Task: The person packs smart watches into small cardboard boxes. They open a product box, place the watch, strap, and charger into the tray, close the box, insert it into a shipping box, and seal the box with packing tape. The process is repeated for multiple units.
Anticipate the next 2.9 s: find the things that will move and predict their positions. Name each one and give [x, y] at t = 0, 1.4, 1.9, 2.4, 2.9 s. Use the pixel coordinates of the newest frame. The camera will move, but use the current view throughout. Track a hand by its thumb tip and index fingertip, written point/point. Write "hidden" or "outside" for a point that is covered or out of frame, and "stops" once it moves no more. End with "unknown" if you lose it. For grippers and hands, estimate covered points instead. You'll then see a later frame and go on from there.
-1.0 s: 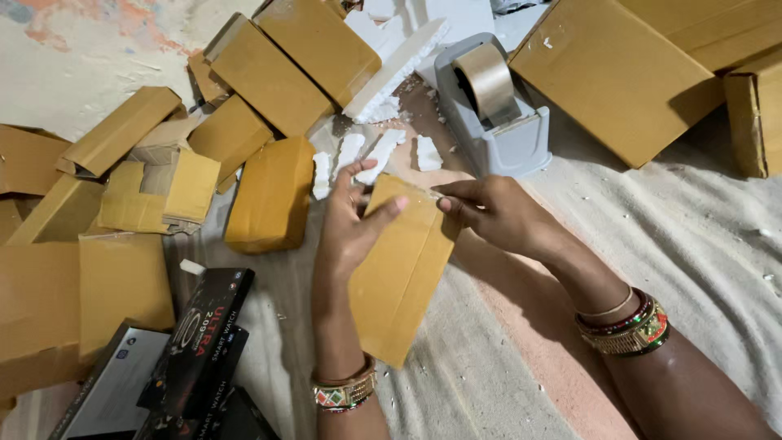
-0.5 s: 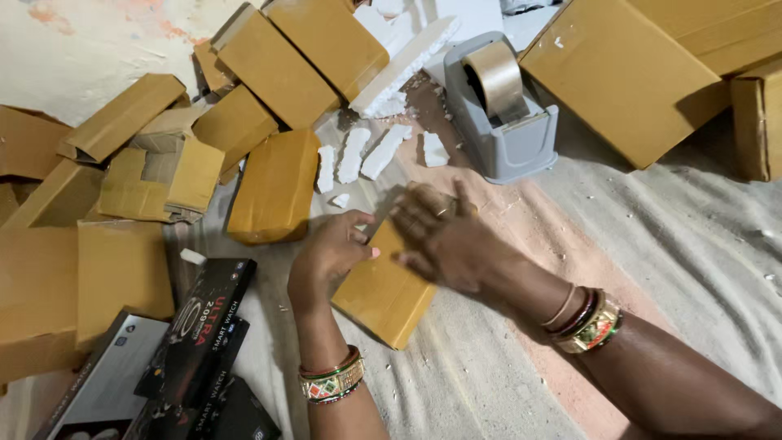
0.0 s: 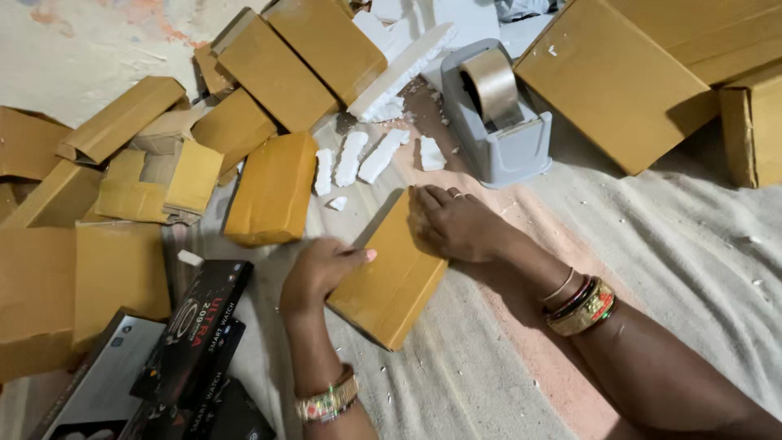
small yellow-brown cardboard shipping box: [392, 269] [414, 237] [414, 236] [410, 233] hidden
left hand: [373, 257]/[354, 261] [422, 232]/[365, 208] [423, 231]/[366, 205] [333, 210]/[307, 202] [324, 219]/[308, 210]
right hand: [418, 228]/[419, 184] [429, 214]/[446, 174] [432, 210]/[442, 178] [438, 194]/[444, 166] [686, 25]/outside

